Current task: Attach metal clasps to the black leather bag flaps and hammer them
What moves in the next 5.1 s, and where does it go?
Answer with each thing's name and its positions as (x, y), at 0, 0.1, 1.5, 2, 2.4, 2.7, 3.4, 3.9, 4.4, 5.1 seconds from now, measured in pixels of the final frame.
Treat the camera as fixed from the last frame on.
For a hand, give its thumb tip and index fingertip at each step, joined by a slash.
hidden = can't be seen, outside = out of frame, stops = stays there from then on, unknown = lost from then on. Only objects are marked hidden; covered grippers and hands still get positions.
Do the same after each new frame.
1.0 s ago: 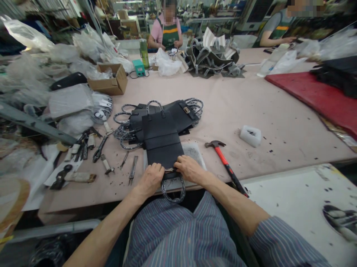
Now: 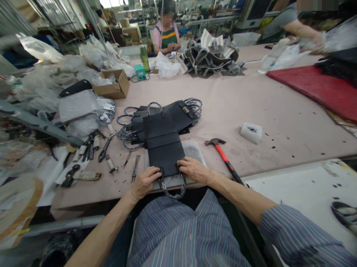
red-handled claw hammer: (225, 158) (225, 158) (225, 158) (225, 158) (225, 158) (225, 158) (224, 155) (212, 138) (229, 137) (219, 151)
flat pronged metal punch: (136, 168) (136, 168) (152, 162) (155, 165) (157, 166) (159, 165) (165, 162) stops
left hand: (153, 177)/(163, 176) (152, 179)/(162, 175) (161, 165)/(160, 162) (164, 166)/(164, 164) (164, 167)/(165, 165) (165, 167)/(167, 165) stops
right hand: (184, 170)/(179, 171) (187, 167)/(176, 161) (186, 167)/(179, 162) (186, 167)/(180, 162) (186, 167)/(180, 161) (186, 167)/(180, 161) (226, 163)/(227, 161) (209, 150)/(209, 158) (200, 153)/(205, 164) (206, 160)/(205, 154)

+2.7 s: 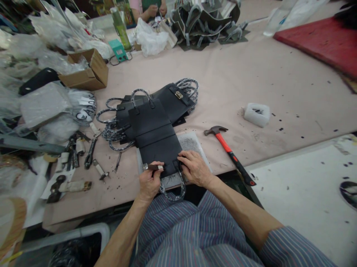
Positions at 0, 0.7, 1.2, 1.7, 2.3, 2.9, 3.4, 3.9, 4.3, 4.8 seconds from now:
red-handled claw hammer: (227, 148) (225, 146) (214, 135) (246, 142) (221, 143) (226, 150) stops
flat pronged metal punch: (153, 168) (159, 163) (160, 162) (161, 162) (160, 162) (151, 164) (146, 166) (154, 165) (155, 168) (164, 163)
right hand: (184, 165)/(176, 160) (228, 154)/(229, 152) (210, 153)/(211, 161) (200, 175)/(207, 182) (206, 155)/(205, 147) (182, 166)/(176, 158) stops

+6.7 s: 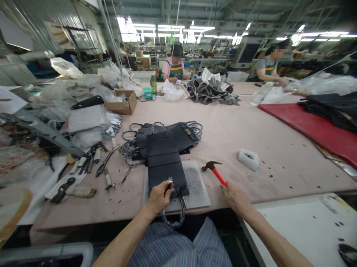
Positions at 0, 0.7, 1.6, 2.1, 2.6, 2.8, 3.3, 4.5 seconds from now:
flat pronged metal punch: (170, 183) (131, 168) (131, 179) stops
thin metal hole punch: (126, 176) (126, 176) (126, 176) (125, 171) (123, 169) (145, 174) (164, 182) (168, 184)
left hand: (171, 189)/(173, 187) (139, 172)/(138, 176) (123, 177)/(120, 179) (124, 180)/(123, 179) (126, 175)/(124, 175) (145, 177)/(141, 172) (167, 184)/(167, 184) (169, 186)/(171, 187)
right hand: (221, 183)/(221, 187) (180, 195)/(177, 182) (178, 194)/(178, 183) (179, 194)/(178, 182) (179, 194)/(179, 181) (179, 194)/(179, 181) (179, 194)/(179, 181) (222, 186)/(221, 189)

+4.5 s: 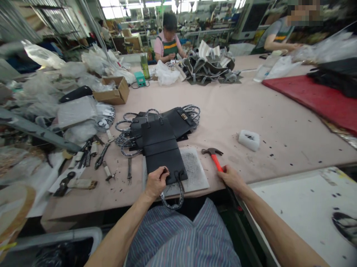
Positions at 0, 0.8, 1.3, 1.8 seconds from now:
red-handled claw hammer: (220, 168) (216, 154) (219, 163) (222, 167)
thin metal hole punch: (166, 171) (167, 173) (167, 172) (145, 160)
left hand: (166, 173)/(168, 174) (167, 174)/(169, 175) (167, 175)/(169, 175) (147, 158)/(149, 163)
right hand: (220, 169)/(219, 172) (198, 167)/(199, 175) (219, 166)/(218, 172) (178, 180)/(175, 168)

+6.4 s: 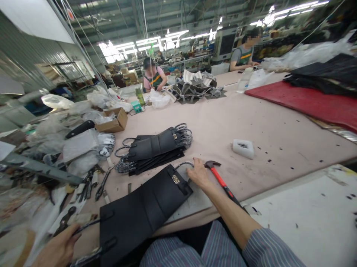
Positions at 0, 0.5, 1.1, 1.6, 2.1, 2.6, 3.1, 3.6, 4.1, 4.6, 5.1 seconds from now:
black leather bag panel with handles: hidden (145, 174) (165, 170) stops
right hand: (190, 169)/(192, 162) (196, 208)/(200, 209) (180, 228)/(181, 229) (181, 219)/(183, 229) (187, 218)/(192, 231) (181, 197)/(179, 187) stops

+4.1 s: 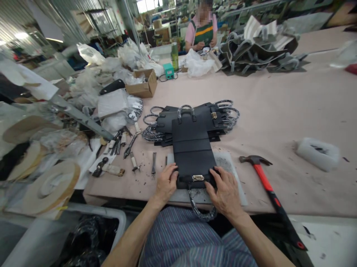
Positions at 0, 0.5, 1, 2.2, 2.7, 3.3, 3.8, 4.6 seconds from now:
T-shaped metal punch with taped grip: (134, 162) (134, 162) (134, 162) (158, 161) (165, 171) (169, 176) (168, 179) (176, 174)
flat pronged metal punch: (154, 165) (154, 165) (153, 162) (160, 160) stops
left hand: (173, 172)/(177, 167) (157, 165)/(151, 168) (155, 164)/(150, 168) (165, 163)/(163, 162) (175, 174)/(174, 171) (178, 178)/(177, 175) (177, 180)/(176, 177) (182, 176)/(183, 175)

